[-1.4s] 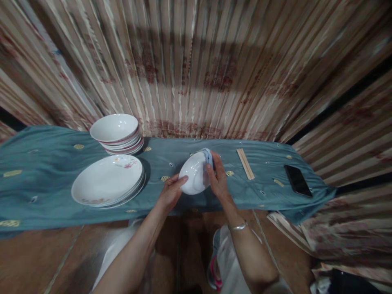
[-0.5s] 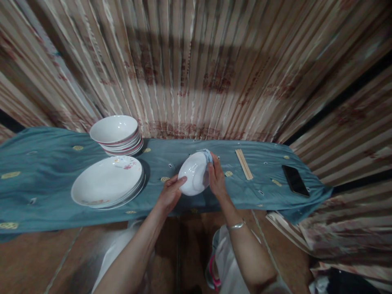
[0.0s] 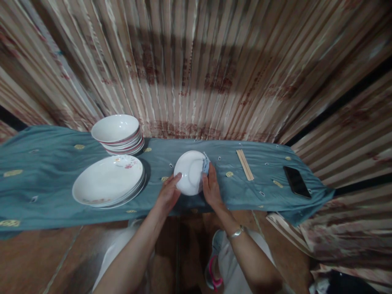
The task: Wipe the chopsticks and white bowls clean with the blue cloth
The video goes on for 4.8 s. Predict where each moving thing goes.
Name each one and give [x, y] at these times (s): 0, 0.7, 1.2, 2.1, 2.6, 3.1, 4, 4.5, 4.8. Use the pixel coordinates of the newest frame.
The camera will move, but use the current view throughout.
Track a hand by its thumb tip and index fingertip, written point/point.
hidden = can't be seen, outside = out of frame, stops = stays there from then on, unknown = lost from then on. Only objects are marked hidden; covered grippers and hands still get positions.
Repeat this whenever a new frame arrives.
blue cloth: [206, 164] [192, 168] [203, 159] [205, 170] [198, 175] [191, 168] [210, 160] [207, 163] [203, 166]
left hand: [184, 173]/[185, 170] [184, 173]/[183, 173] [189, 175]/[189, 171] [181, 173]/[183, 170] [178, 171]/[180, 168] [181, 171]/[185, 168] [185, 174]/[186, 174] [179, 171]/[182, 167] [173, 170]/[181, 167]
right hand: [205, 175]/[210, 163] [185, 189]/[189, 171] [203, 172]/[204, 158] [201, 183]/[205, 170] [191, 195]/[193, 179] [186, 191]/[185, 174] [213, 168]/[214, 155] [207, 171]/[211, 160] [200, 176]/[206, 166]

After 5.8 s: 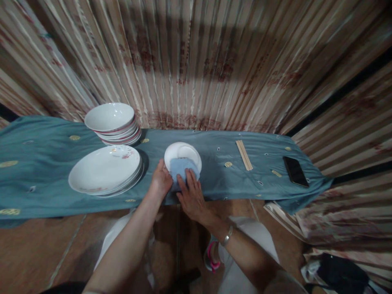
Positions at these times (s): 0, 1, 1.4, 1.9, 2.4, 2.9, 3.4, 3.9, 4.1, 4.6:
small white dish: [183, 161] [192, 161] [190, 162] [185, 161] [179, 159] [178, 158] [179, 158] [181, 155] [184, 154] [191, 155]
blue cloth: [183, 170] [190, 153] [201, 150] [201, 151] [195, 162] [184, 176] [183, 175] [177, 169] [176, 168] [178, 159]
left hand: [164, 158]/[174, 154] [171, 157]/[181, 154] [177, 162]/[180, 159] [170, 159]/[177, 158] [163, 157]/[171, 154] [163, 156]/[169, 152] [163, 155]/[171, 153] [159, 154]/[173, 154] [158, 154]/[173, 158] [162, 155]/[175, 156]
right hand: [179, 193]/[178, 176] [186, 168]/[184, 153] [204, 159]/[206, 144] [204, 158]/[206, 148] [191, 173]/[195, 163] [181, 195]/[186, 177] [173, 202]/[178, 184] [174, 195]/[172, 181] [174, 192]/[170, 177] [174, 183]/[169, 168]

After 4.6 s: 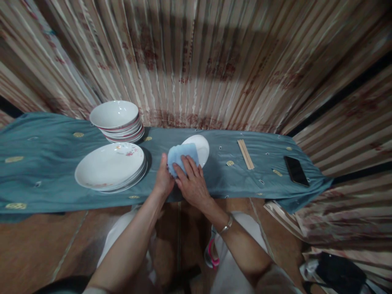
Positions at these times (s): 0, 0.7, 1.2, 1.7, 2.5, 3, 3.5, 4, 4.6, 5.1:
small white dish: [194, 153] [196, 159] [197, 160] [194, 158] [185, 156] [184, 155] [189, 156] [187, 157] [189, 155] [190, 156]
blue cloth: [182, 157] [200, 147] [212, 148] [209, 155] [198, 156] [190, 158] [199, 148] [199, 157] [194, 165] [197, 154]
left hand: [166, 152]/[179, 154] [189, 166]/[190, 163] [191, 169]/[190, 166] [189, 166]/[188, 162] [181, 159]/[180, 155] [181, 159]/[180, 154] [185, 162]/[184, 157] [183, 161]/[182, 156] [184, 161]/[183, 157] [187, 164]/[186, 160]
right hand: [177, 180]/[173, 165] [195, 162]/[196, 146] [215, 153]/[214, 144] [213, 154]/[210, 149] [193, 166]/[199, 155] [184, 173]/[188, 157] [192, 163]/[197, 148] [194, 171]/[198, 157] [189, 184]/[191, 167] [191, 171]/[194, 154]

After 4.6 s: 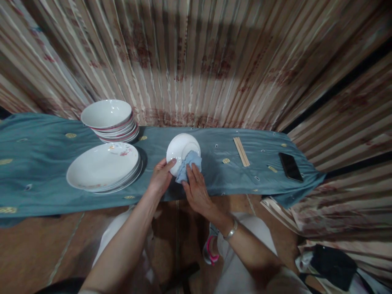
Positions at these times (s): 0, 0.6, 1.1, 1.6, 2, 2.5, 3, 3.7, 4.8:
small white dish: [183, 154] [184, 155] [184, 157] [200, 164] [197, 166] [197, 169] [197, 169] [198, 169] [195, 170]
blue cloth: [189, 164] [192, 152] [198, 149] [213, 148] [212, 149] [215, 157] [213, 158] [215, 152] [200, 150]
left hand: [178, 160]/[178, 156] [181, 163]/[181, 159] [183, 164]/[183, 161] [198, 180]/[201, 179] [198, 183]/[203, 183] [196, 187]/[202, 188] [193, 190]/[200, 189] [196, 184]/[196, 173] [180, 176]/[181, 167]
right hand: [184, 183]/[187, 166] [186, 169]/[189, 153] [197, 159]/[200, 147] [218, 150]/[209, 143] [219, 151]/[213, 149] [213, 164]/[215, 152] [218, 154]/[215, 162] [219, 156]/[219, 153] [203, 155]/[198, 154]

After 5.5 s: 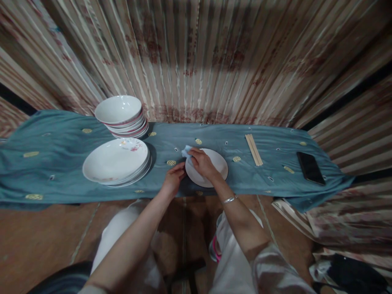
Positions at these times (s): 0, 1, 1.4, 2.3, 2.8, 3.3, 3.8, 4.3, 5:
small white dish: [207, 167] [208, 167] [208, 168] [208, 167] [208, 167] [208, 168] [207, 168] [214, 158] [228, 137]
blue cloth: [187, 152] [195, 187] [217, 187] [221, 158] [215, 150] [218, 150] [234, 176] [236, 173] [235, 154]
left hand: [185, 171]/[187, 165] [192, 172]/[189, 164] [194, 171]/[191, 163] [194, 170]/[191, 162] [192, 170]/[191, 162] [191, 170]/[191, 162] [190, 170]/[189, 162] [200, 159]/[195, 155] [220, 152]/[213, 142]
right hand: [193, 158]/[186, 155] [206, 190]/[198, 194] [224, 189]/[218, 192] [228, 163]/[223, 162] [222, 155]/[216, 152] [225, 153]/[218, 150] [232, 168]/[237, 177] [230, 165]/[234, 172] [236, 143]/[231, 148]

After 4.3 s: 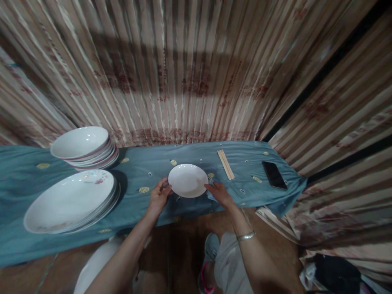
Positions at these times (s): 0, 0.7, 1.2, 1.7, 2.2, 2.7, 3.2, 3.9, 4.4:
small white dish: [188, 180] [201, 158] [205, 153] stops
blue cloth: [210, 193] [208, 173] [214, 169] [212, 169] [182, 178] [138, 191] [119, 182] [122, 184] [178, 181]
white floral plate: [70, 201] [70, 201] [70, 201] [70, 201] [70, 201] [70, 201] [73, 203] [53, 208] [141, 199]
left hand: [172, 184]/[169, 179] [193, 173]/[187, 163] [202, 166]/[197, 158] [203, 165]/[195, 156] [179, 184]/[172, 171] [44, 218]/[13, 218] [48, 224]/[31, 213] [20, 232]/outside [111, 214]/[109, 192]
right hand: [204, 185]/[208, 192] [207, 163]/[204, 168] [212, 163]/[211, 168] [210, 163]/[210, 168] [179, 177]/[181, 182] [135, 191]/[135, 193] [113, 190]/[115, 190] [117, 192]/[116, 189] [174, 183]/[172, 187]

